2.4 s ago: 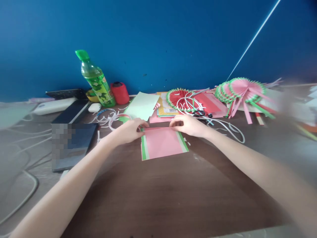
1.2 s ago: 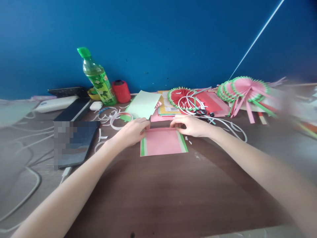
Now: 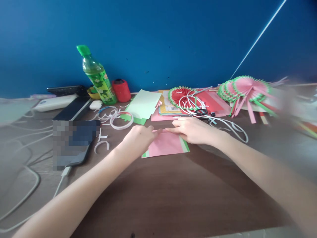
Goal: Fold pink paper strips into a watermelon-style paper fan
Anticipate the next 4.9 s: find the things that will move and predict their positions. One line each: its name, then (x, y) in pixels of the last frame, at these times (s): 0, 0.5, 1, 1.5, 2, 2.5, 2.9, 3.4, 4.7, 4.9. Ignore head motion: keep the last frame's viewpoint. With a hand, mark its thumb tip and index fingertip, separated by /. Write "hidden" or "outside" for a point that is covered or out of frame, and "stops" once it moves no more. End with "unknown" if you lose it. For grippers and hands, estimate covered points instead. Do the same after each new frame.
pink paper sheet with green edges: (165, 143) (165, 143) (165, 140) (163, 123) (163, 121) (161, 130) stops
left hand: (145, 136)/(159, 131) (149, 134)/(155, 132) (152, 129)/(151, 128) (155, 118)/(155, 120) (154, 128)/(155, 129) (151, 135)/(152, 137) (151, 138)/(153, 138) (152, 140)/(153, 139) (154, 138)/(161, 137) (152, 135)/(160, 138)
right hand: (181, 131)/(166, 132) (175, 130)/(164, 130) (171, 125)/(166, 125) (175, 117)/(169, 115) (172, 127)/(170, 129) (170, 133)/(171, 133) (170, 136)/(173, 135) (171, 137)/(171, 136) (173, 136)/(164, 139) (176, 135)/(166, 137)

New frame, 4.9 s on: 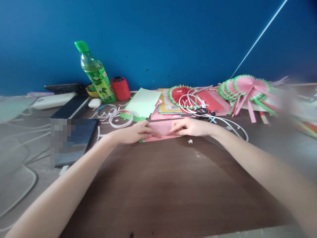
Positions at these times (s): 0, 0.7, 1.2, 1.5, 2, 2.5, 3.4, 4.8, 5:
pink paper sheet with green edges: (161, 130) (161, 130) (161, 130) (161, 130) (161, 130) (161, 127) (164, 133) (163, 138) (161, 137)
left hand: (151, 134)/(160, 137) (148, 138)/(160, 140) (144, 138)/(159, 140) (142, 137)/(157, 141) (150, 139)/(155, 138) (143, 127)/(148, 125) (147, 126)/(148, 122) (142, 129)/(145, 128) (141, 127)/(144, 127)
right hand: (176, 134)/(166, 136) (182, 133)/(177, 136) (180, 135)/(178, 138) (179, 134)/(178, 140) (177, 141)/(180, 139) (175, 134)/(176, 130) (173, 121)/(173, 123) (178, 129)/(175, 131) (179, 128)/(175, 129)

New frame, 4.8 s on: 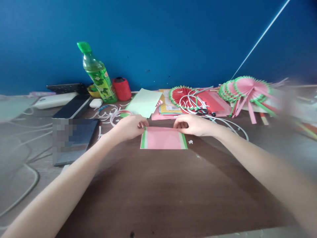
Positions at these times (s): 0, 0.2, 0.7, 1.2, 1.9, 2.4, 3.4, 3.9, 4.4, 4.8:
pink paper sheet with green edges: (163, 138) (162, 137) (162, 137) (161, 136) (161, 139) (162, 139) (162, 139) (161, 140) (161, 139) (158, 133)
left hand: (143, 129)/(146, 128) (142, 128)/(145, 127) (142, 128)/(144, 127) (142, 127)/(143, 128) (143, 128)/(144, 132) (141, 130)/(144, 132) (140, 139)/(144, 144) (147, 137)/(157, 129) (147, 130)/(156, 129) (142, 127)/(150, 125)
right hand: (179, 130)/(175, 131) (179, 128)/(175, 130) (178, 128)/(174, 129) (178, 129)/(175, 130) (175, 127)/(177, 134) (176, 128)/(178, 134) (183, 131)/(179, 138) (175, 132)/(167, 135) (172, 133)/(167, 131) (172, 126)/(170, 128)

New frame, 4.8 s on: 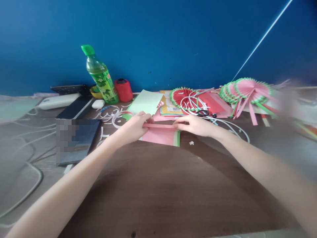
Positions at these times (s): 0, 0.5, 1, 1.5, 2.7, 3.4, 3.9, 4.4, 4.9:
pink paper sheet with green edges: (159, 134) (162, 128) (162, 128) (164, 116) (164, 131) stops
left hand: (144, 128)/(152, 126) (152, 124)/(152, 121) (152, 122)/(150, 124) (149, 116)/(150, 119) (152, 133)/(151, 135) (152, 134)/(155, 133) (151, 132)/(162, 132) (147, 132)/(163, 133) (145, 133)/(162, 138)
right hand: (174, 127)/(171, 129) (175, 122)/(178, 123) (177, 121)/(178, 122) (180, 115)/(178, 118) (176, 131)/(176, 132) (176, 131)/(176, 131) (176, 131)/(169, 131) (176, 133)/(169, 134) (178, 133)/(168, 137)

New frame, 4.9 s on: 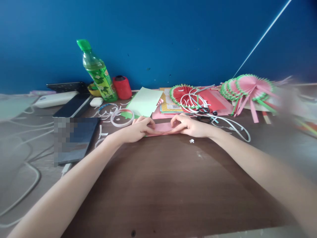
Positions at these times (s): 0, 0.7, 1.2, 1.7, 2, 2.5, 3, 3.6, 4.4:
left hand: (144, 132)/(162, 136) (148, 132)/(162, 135) (147, 134)/(154, 131) (147, 134)/(149, 133) (146, 126)/(148, 128) (147, 128)/(150, 127) (152, 130)/(151, 128) (144, 128)/(150, 128) (141, 130)/(149, 129)
right hand: (178, 131)/(168, 135) (178, 131)/(169, 135) (179, 130)/(168, 133) (176, 130)/(173, 131) (175, 126)/(173, 126) (178, 125)/(173, 127) (176, 127)/(176, 129) (179, 127)/(175, 130) (183, 127)/(178, 131)

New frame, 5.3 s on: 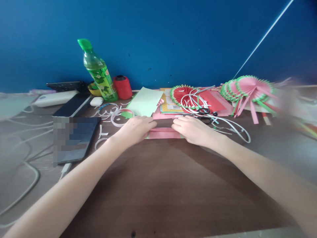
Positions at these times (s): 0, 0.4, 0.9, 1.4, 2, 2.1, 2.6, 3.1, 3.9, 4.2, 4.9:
pink paper sheet with green edges: (164, 133) (164, 134) (164, 134) (165, 134) (165, 134) (165, 134) (165, 132) (165, 125) (165, 122) (164, 130) (163, 130)
left hand: (145, 129)/(149, 131) (148, 131)/(152, 134) (145, 134)/(156, 130) (154, 135)/(159, 131) (150, 131)/(152, 130) (152, 131)/(148, 133) (155, 127)/(155, 128) (154, 125)/(155, 125) (156, 126)/(155, 128) (154, 133)/(154, 135) (151, 129)/(151, 131)
right hand: (185, 129)/(178, 133) (184, 129)/(179, 135) (187, 136)/(177, 135) (182, 131)/(168, 134) (180, 130)/(166, 132) (177, 131)/(167, 131) (174, 128)/(169, 126) (174, 124)/(170, 122) (174, 124)/(175, 126) (175, 132)/(174, 133) (174, 128)/(170, 128)

